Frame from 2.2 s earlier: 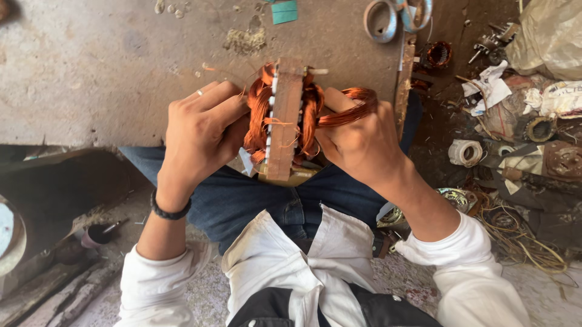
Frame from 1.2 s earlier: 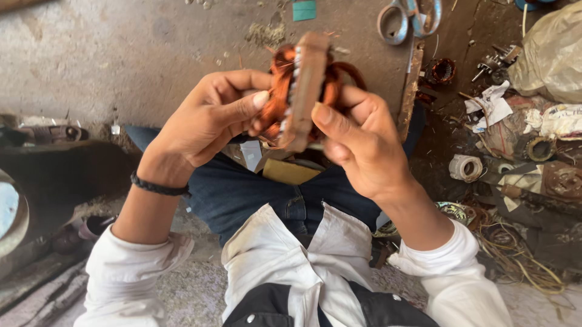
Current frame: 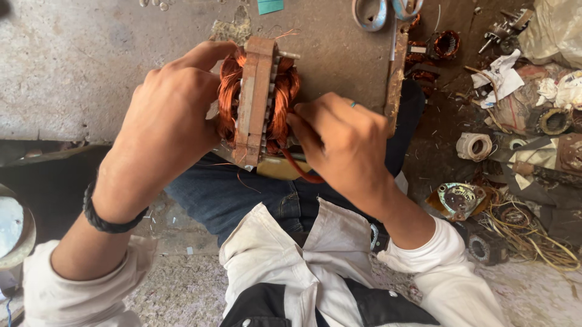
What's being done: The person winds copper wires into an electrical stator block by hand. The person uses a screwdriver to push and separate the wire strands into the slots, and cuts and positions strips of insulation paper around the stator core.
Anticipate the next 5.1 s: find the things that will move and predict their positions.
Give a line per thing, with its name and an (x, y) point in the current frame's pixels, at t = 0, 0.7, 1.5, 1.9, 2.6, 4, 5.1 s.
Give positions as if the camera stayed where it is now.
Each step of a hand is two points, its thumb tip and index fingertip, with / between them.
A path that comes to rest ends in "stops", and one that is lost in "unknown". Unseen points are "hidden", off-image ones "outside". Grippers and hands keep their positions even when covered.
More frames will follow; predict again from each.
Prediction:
stator core with copper windings: (256, 102) (261, 102) (260, 110) (256, 118) (251, 108) (263, 104) (260, 100)
left hand: (223, 111)/(209, 105) (241, 116)/(238, 88) (234, 123)/(224, 109) (227, 109)/(247, 78) (221, 120)/(235, 98) (224, 111)/(241, 88) (231, 108)/(237, 87)
right hand: (291, 115)/(300, 114) (299, 111)/(299, 104) (297, 121)/(299, 114) (291, 131)/(296, 136) (288, 122)/(294, 120) (302, 117)/(302, 118) (296, 119)/(300, 124)

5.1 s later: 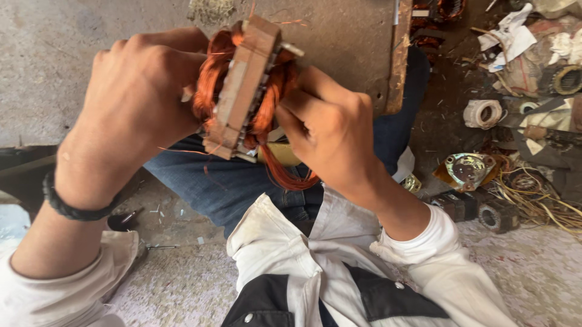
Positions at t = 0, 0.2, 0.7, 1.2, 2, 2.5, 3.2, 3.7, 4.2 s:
stator core with copper windings: (243, 88) (245, 89) (247, 93) (251, 100) (251, 91) (251, 91) (250, 88) (248, 88) (228, 84)
left hand: (212, 98)/(216, 75) (206, 97)/(209, 82) (210, 103)/(214, 75) (222, 101)/(220, 63) (206, 98)/(204, 88) (205, 101)/(208, 86) (220, 100)/(215, 79) (223, 92)/(228, 75) (226, 93)/(217, 59)
right hand: (284, 106)/(288, 111) (281, 106)/(285, 110) (268, 138)/(264, 124) (267, 143)/(266, 125) (276, 134)/(276, 125) (293, 106)/(298, 96) (288, 101)/(300, 102) (300, 108)/(303, 95) (240, 166)/(250, 141)

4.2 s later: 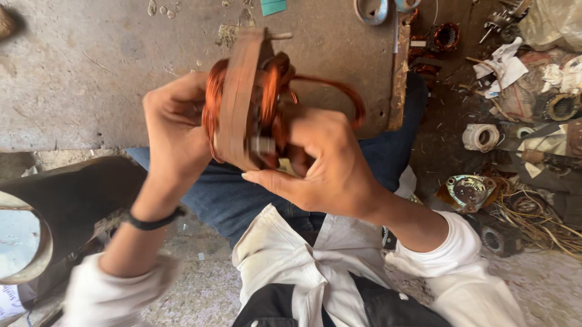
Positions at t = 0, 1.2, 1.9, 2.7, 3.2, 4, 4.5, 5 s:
stator core with copper windings: (246, 100) (259, 117) (257, 125) (270, 117) (262, 118) (253, 111) (254, 114) (260, 120)
left hand: (243, 108)/(236, 79) (255, 108)/(243, 88) (253, 112)/(246, 90) (252, 103)/(249, 85) (260, 108)/(250, 89) (256, 105)/(246, 85) (256, 107)/(243, 88) (252, 100)/(241, 89)
right hand: (255, 173)/(264, 150) (345, 91)/(332, 101) (336, 122)/(329, 116) (305, 126)/(306, 127) (372, 91)/(349, 59) (354, 88)/(345, 70) (369, 104)/(375, 75) (304, 112)/(306, 87)

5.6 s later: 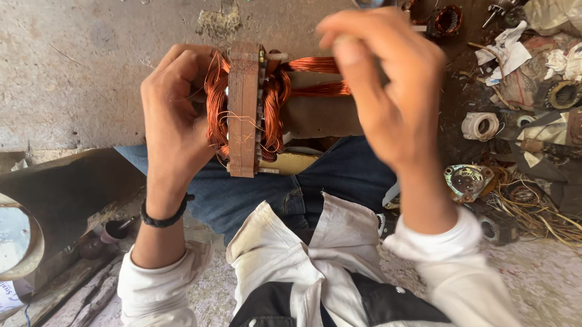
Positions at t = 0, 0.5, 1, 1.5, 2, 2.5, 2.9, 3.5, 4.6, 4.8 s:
stator core with copper windings: (245, 109) (245, 108) (249, 111) (251, 115) (253, 111) (251, 109) (256, 106) (264, 109) (251, 110) (251, 108)
left hand: (241, 83)/(221, 79) (246, 88)/(227, 77) (246, 97)/(235, 76) (247, 101)/(239, 78) (248, 98)/(239, 80) (239, 89)/(209, 68) (247, 122)/(243, 123) (226, 106)/(234, 104) (236, 98)/(236, 89) (236, 98)/(234, 92)
right hand: (353, 56)/(336, 39) (317, 58)/(332, 97) (344, 34)/(357, 71) (367, 100)/(337, 72) (360, 82)/(346, 70) (296, 129)/(292, 127) (289, 130)/(289, 126) (288, 99)/(298, 95) (294, 106)/(301, 111) (294, 105)/(298, 106)

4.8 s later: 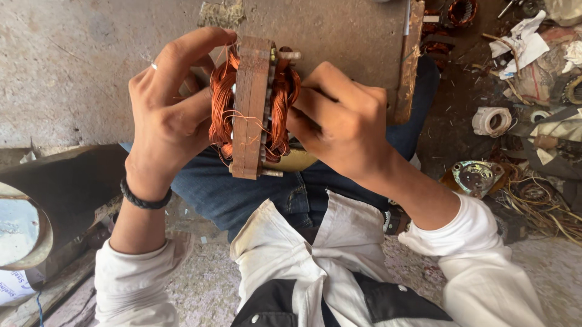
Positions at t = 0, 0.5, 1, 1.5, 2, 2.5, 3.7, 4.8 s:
stator core with copper windings: (251, 107) (238, 108) (247, 113) (227, 110) (250, 115) (226, 108) (254, 115) (241, 100)
left hand: (236, 97)/(234, 91) (226, 111)/(218, 102) (228, 104)/(227, 94) (225, 109)/(218, 95) (215, 96)/(207, 102) (222, 107)/(220, 91) (238, 102)/(231, 93) (226, 110)/(219, 79)
right hand: (295, 103)/(299, 105) (285, 111)/(285, 103) (284, 110)/(297, 118) (282, 113)/(279, 101) (294, 113)/(302, 122) (285, 113)/(282, 103) unknown

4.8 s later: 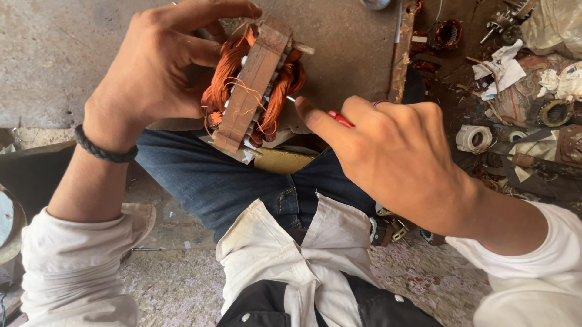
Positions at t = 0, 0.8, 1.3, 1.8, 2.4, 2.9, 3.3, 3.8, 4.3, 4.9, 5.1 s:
stator core with copper windings: (253, 87) (254, 86) (249, 87) (253, 89) (258, 93) (257, 91) (256, 96) (265, 96) (262, 87) (255, 93) (261, 94)
red-handled screwdriver: (338, 118) (319, 125) (345, 141) (332, 119) (339, 118) (334, 130) (339, 131) (346, 132) (340, 114) (352, 126) hidden
left hand: (237, 96)/(234, 63) (241, 83)/(241, 64) (224, 86)/(217, 75) (226, 80)/(226, 66) (231, 95)/(236, 67) (238, 95)/(239, 70) (227, 90)/(218, 81) (222, 88)/(213, 85) (225, 89)/(234, 71) (228, 91)/(220, 83) (218, 84)/(214, 79)
right hand: (339, 128)/(315, 114) (320, 128)/(296, 114) (322, 137)/(300, 117) (322, 127)/(301, 111) (319, 125)/(304, 114) (343, 132)/(304, 108) (320, 130)/(307, 109) (344, 132)/(314, 115) (331, 114)/(299, 102) (326, 133)/(312, 114) (320, 126)/(306, 112)

